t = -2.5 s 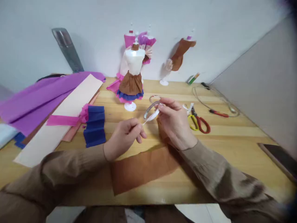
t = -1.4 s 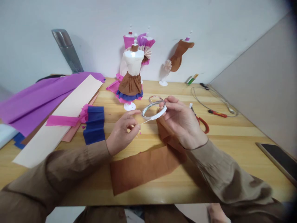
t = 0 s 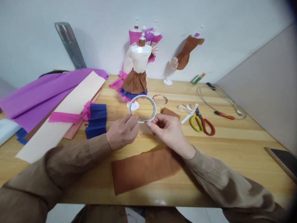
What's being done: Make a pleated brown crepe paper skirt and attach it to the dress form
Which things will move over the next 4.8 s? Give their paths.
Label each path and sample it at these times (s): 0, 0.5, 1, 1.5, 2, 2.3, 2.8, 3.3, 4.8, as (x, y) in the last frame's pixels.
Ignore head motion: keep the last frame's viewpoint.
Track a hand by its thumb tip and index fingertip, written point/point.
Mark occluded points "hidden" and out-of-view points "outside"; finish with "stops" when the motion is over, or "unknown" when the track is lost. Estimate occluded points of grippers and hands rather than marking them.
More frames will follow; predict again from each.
white double-sided tape roll: (142, 109) (145, 112) (136, 83) (144, 84) (140, 84) (140, 86) (150, 100) (147, 92) (150, 95)
red and yellow scissors: (200, 121) (200, 121) (200, 121) (199, 120) (214, 113) (204, 132) (175, 148) (225, 130) (199, 137)
curled white tape strip: (145, 122) (157, 117) (154, 118) (147, 121) (139, 118) (142, 115) (141, 120) (126, 138) (126, 142)
left hand: (136, 124)/(134, 129) (134, 121)/(132, 129) (121, 95)/(113, 108) (122, 98)/(117, 113) (120, 99)/(118, 110) (121, 99)/(120, 110) (130, 111)/(128, 123) (128, 105)/(125, 118) (130, 108)/(127, 121)
right hand: (147, 122)/(155, 130) (162, 117)/(169, 122) unknown

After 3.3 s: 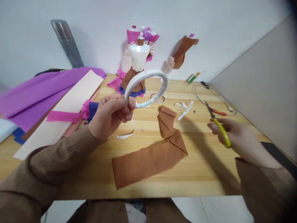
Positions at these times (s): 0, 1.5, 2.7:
red and yellow scissors: (218, 125) (196, 132) (196, 132)
curled white tape strip: (128, 133) (127, 137) (191, 106)
right hand: (207, 125)/(207, 128) (135, 135)/(137, 137) (199, 103)/(196, 104)

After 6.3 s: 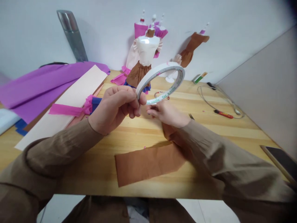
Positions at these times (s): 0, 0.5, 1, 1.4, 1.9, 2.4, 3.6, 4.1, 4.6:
white double-sided tape roll: (161, 84) (159, 81) (160, 80) (161, 84) (161, 85) (160, 86) (160, 86) (158, 86) (156, 104)
left hand: (139, 95)/(134, 109) (137, 94)/(132, 110) (137, 92)/(133, 108) (141, 91)/(134, 110) (139, 94)/(135, 111) (140, 94)/(135, 110) (139, 94)/(135, 108) (137, 96)/(134, 109) (141, 110)/(140, 118)

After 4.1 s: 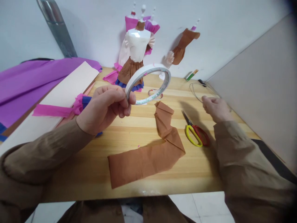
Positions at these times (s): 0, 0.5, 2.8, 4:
white double-sided tape roll: (148, 84) (147, 103) (145, 90) (140, 114)
brown crepe paper strip: (152, 158) (152, 158) (152, 158) (163, 145)
left hand: (127, 95)/(124, 109) (132, 110)/(131, 118) (133, 98)/(130, 107) (140, 116)/(131, 125)

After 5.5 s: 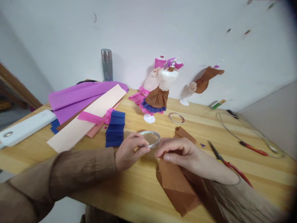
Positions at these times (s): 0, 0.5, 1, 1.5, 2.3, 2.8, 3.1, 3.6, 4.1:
white double-sided tape roll: (148, 139) (150, 145) (147, 151) (148, 151) (148, 139) (151, 143) stops
brown crepe paper strip: (179, 185) (184, 183) (179, 182) (185, 181) (177, 188) stops
left hand: (149, 147)/(149, 151) (150, 146)/(144, 151) (150, 146)/(147, 150) (153, 156)/(149, 157) (145, 134)/(142, 141) (147, 141)/(145, 144) (150, 143)/(146, 148) (149, 148)/(144, 152) (149, 146)/(148, 151)
right hand: (160, 157)/(156, 160) (158, 148)/(160, 152) (154, 153)/(155, 159) (162, 153)/(162, 159) (156, 159)/(158, 166) (153, 160)/(156, 168) (153, 161)/(155, 166) (154, 160)/(160, 168) (152, 158)/(159, 166)

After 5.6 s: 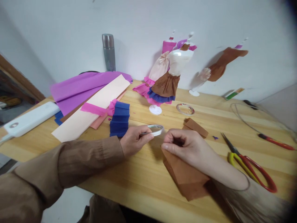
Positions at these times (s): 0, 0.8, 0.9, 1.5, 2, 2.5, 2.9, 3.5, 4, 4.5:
brown crepe paper strip: (187, 175) (185, 173) (184, 171) (183, 172) (181, 170) (178, 174) (177, 174) (176, 174) (176, 172) (174, 170)
left hand: (155, 135)/(149, 141) (156, 138)/(151, 144) (156, 137)/(151, 143) (155, 138)/(151, 143) (157, 139)/(154, 143) (160, 141)/(154, 142) (159, 140)/(154, 141) (154, 139)/(152, 143) stops
right hand: (162, 144)/(169, 150) (162, 144)/(160, 147) (162, 142)/(161, 145) (162, 139)/(165, 146) (162, 140)/(164, 145) (162, 142)/(161, 146) (162, 142)/(161, 147) (161, 141)/(159, 145) (162, 139)/(161, 143) (163, 139)/(162, 144)

